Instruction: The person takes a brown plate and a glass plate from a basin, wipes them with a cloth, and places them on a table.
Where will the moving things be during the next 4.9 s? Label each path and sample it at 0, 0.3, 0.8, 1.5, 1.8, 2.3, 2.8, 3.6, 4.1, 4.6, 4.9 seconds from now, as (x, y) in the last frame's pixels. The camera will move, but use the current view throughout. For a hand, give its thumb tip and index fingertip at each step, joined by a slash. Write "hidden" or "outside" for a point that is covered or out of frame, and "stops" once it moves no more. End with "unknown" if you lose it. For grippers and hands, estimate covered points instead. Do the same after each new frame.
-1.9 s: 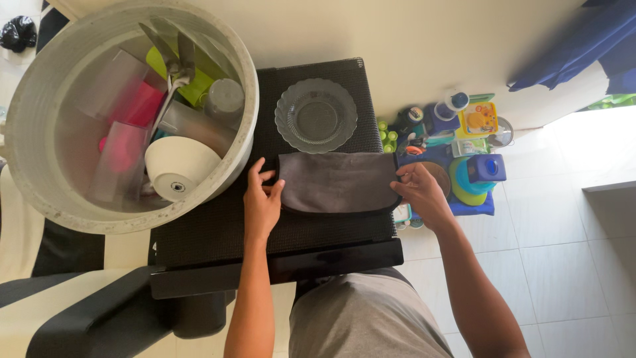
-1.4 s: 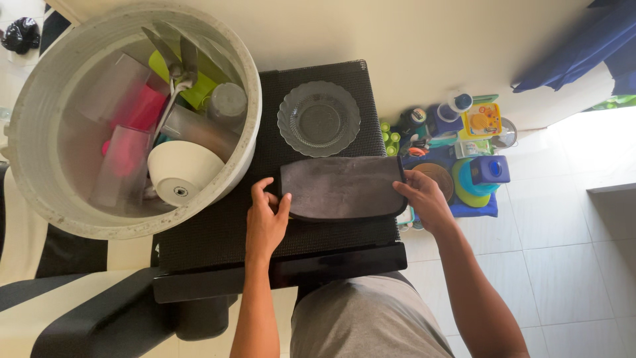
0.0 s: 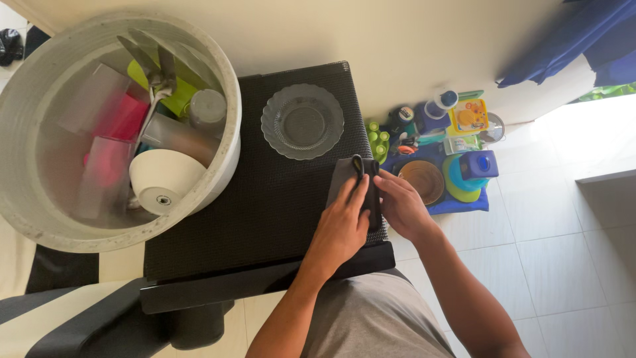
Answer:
dark grey cloth: (352, 184) (355, 184) (382, 188) (404, 181) (363, 196) (363, 198) (379, 204) (368, 197) (349, 211) (360, 161) (370, 186)
clear scalloped glass plate: (303, 122) (303, 122) (303, 122) (321, 134) (344, 175) (338, 185) (334, 186) (332, 190) (341, 187) (340, 200) (330, 186)
left hand: (369, 214)/(364, 176) (387, 217)/(376, 169) (289, 142)/(259, 138) (291, 146)/(279, 139) (296, 180)/(307, 160) (293, 197)/(304, 174) (287, 197)/(300, 172) (287, 201)/(302, 177) (292, 201)/(312, 178) (297, 207)/(314, 181) (293, 201)/(302, 175)
right hand: (380, 177)/(366, 170) (396, 167)/(378, 171) (406, 182)/(391, 173) (428, 185)/(428, 159) (386, 221)/(364, 177) (355, 237)/(326, 193) (376, 234)/(348, 196) (372, 223)/(350, 188) (343, 238)/(312, 214) (353, 189)/(331, 160) (382, 204)/(358, 179)

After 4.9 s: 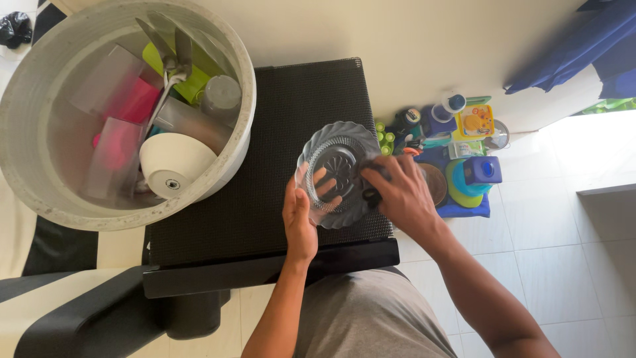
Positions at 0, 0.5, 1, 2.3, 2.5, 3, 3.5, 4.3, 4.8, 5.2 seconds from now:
dark grey cloth: (376, 179) (336, 217) (331, 169) (357, 170) (357, 184) (355, 220) (414, 191) (348, 199) (347, 175) (360, 201)
clear scalloped glass plate: (339, 174) (347, 174) (358, 188) (350, 187) (336, 176) (339, 169) (347, 178) (331, 168) (327, 177) (326, 171)
left hand: (300, 189)/(309, 166) (289, 198)/(313, 170) (325, 198)/(330, 177) (323, 201)/(326, 177) (308, 196)/(307, 171) (288, 196)/(301, 166) (306, 188)/(287, 166) (303, 193)/(314, 179) (305, 196)/(316, 182) (297, 192)/(309, 179)
right hand: (387, 197)/(364, 171) (353, 228)/(324, 214) (340, 192)/(323, 163) (361, 186)/(347, 152) (370, 198)/(347, 173) (352, 233)/(343, 198) (404, 184)/(411, 151) (346, 207)/(350, 182) (356, 186)/(348, 156) (369, 219)/(349, 188)

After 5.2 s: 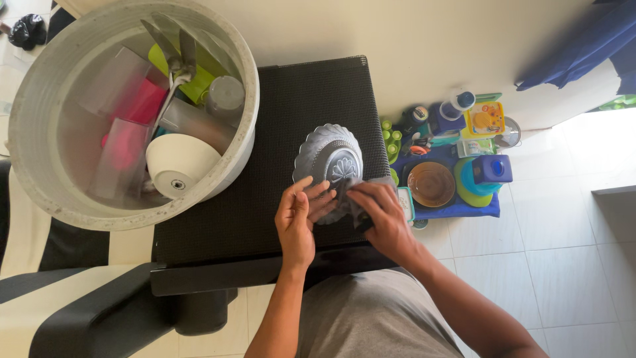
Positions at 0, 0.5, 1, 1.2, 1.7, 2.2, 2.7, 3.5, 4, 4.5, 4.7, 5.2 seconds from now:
dark grey cloth: (364, 202) (355, 177) (359, 202) (353, 189) (355, 165) (375, 176) (353, 208) (361, 154) (324, 171) (346, 156) (371, 161) (315, 186)
clear scalloped glass plate: (330, 171) (337, 180) (330, 169) (337, 169) (336, 186) (325, 175) (322, 162) (335, 181) (337, 180) (328, 184) (335, 180) (338, 171)
left hand: (300, 192)/(313, 179) (306, 197)/(321, 184) (296, 193)/(310, 178) (301, 195)/(317, 185) (299, 200)/(318, 189) (279, 192)/(297, 175) (283, 192)/(296, 172) (296, 197)/(318, 188) (299, 198)/(319, 190) (293, 197)/(313, 189) (296, 194)/(317, 186) (301, 193)/(318, 193)
right hand: (373, 219)/(353, 189) (367, 192)/(354, 160) (355, 231)/(334, 202) (342, 235)/(319, 203) (365, 178)/(350, 151) (385, 186)/(374, 158) (350, 231)/(331, 200) (360, 133)/(364, 120) (336, 186)/(327, 152) (349, 172)/(343, 140) (374, 140)/(371, 139) (328, 206)/(311, 175)

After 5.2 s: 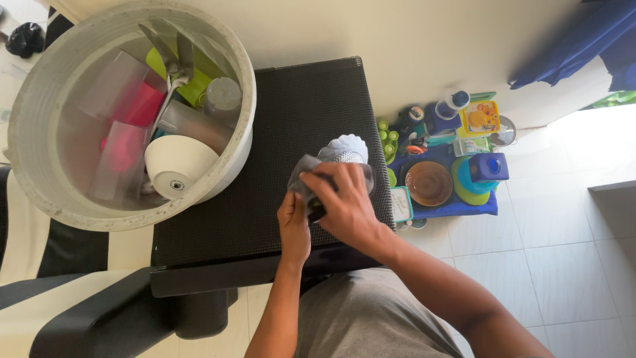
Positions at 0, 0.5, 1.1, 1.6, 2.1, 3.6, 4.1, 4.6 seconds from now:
dark grey cloth: (314, 183) (366, 162) (378, 155) (323, 170) (335, 163) (363, 157) (322, 168) (347, 164)
clear scalloped glass plate: (337, 169) (332, 181) (339, 185) (322, 189) (326, 186) (332, 178) (323, 180) (321, 187)
left hand: (300, 192)/(317, 192) (296, 197)/(314, 191) (287, 197)/(307, 186) (298, 186)/(313, 177) (297, 189)/(312, 179) (291, 190)/(307, 180) (292, 194)/(305, 183) (289, 197)/(304, 185)
right hand: (327, 204)/(310, 172) (371, 148)/(375, 137) (371, 153)/(369, 137) (320, 183)/(308, 157) (341, 183)/(332, 149) (364, 143)/(369, 135) (337, 186)/(326, 152) (349, 163)/(345, 143)

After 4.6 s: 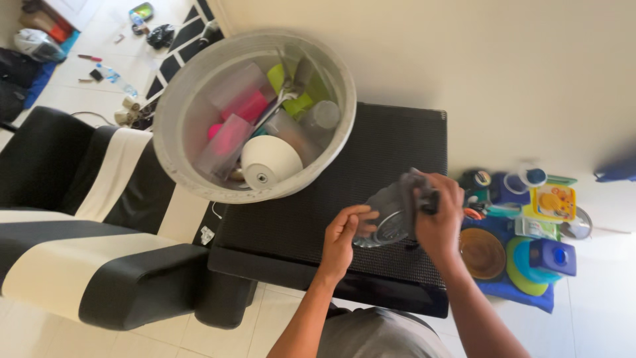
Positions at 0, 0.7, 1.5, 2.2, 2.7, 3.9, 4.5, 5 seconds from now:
dark grey cloth: (416, 199) (437, 204) (435, 202) (395, 199) (437, 204) (441, 213) (477, 236) (429, 230)
clear scalloped glass plate: (386, 214) (390, 212) (407, 221) (398, 210) (398, 209) (399, 216) (409, 238) (390, 219)
left hand: (353, 214)/(368, 208) (206, 356)/(280, 269) (395, 206)/(403, 205) (366, 198)/(379, 206) (361, 195)/(379, 201) (354, 206)/(371, 214) (363, 210)/(375, 211) (335, 205)/(351, 191)
right hand: (418, 199)/(420, 179) (439, 195)/(437, 187) (433, 198)/(429, 183) (397, 221)/(396, 187) (442, 192)/(445, 187) (458, 197)/(450, 195) (474, 230)/(473, 221) (427, 234)/(428, 213)

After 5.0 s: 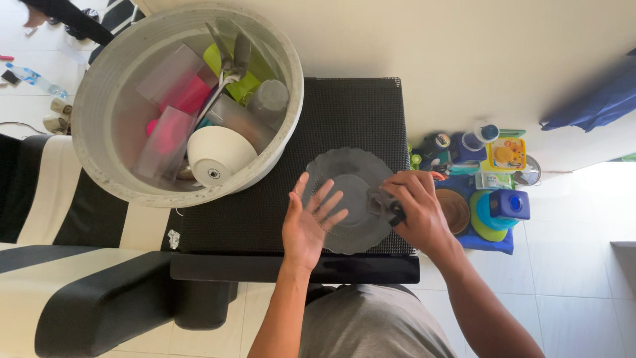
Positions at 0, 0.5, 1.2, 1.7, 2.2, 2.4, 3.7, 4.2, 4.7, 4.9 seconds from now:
dark grey cloth: (388, 206) (358, 221) (351, 221) (380, 201) (349, 221) (352, 192) (355, 196) (362, 185) (387, 193) (399, 180)
clear scalloped glass plate: (348, 200) (358, 190) (359, 191) (359, 197) (368, 197) (365, 208) (371, 227) (363, 224) (353, 197) (354, 196)
left hand: (290, 194)/(308, 175) (299, 196)/(317, 170) (304, 197)/(322, 173) (309, 199)/(326, 175) (312, 199)/(333, 176) (313, 200)/(338, 179) (350, 213)/(352, 198) (341, 206)/(349, 189) (311, 197)/(316, 176) (319, 196)/(320, 172)
right hand: (386, 210)/(384, 190) (371, 237)/(350, 206) (364, 236)/(348, 207) (381, 217)/(375, 185) (357, 238)/(339, 207) (359, 212)/(350, 179) (342, 208)/(337, 182) (359, 190)/(362, 167) (389, 184)/(396, 177) (396, 176)/(404, 164)

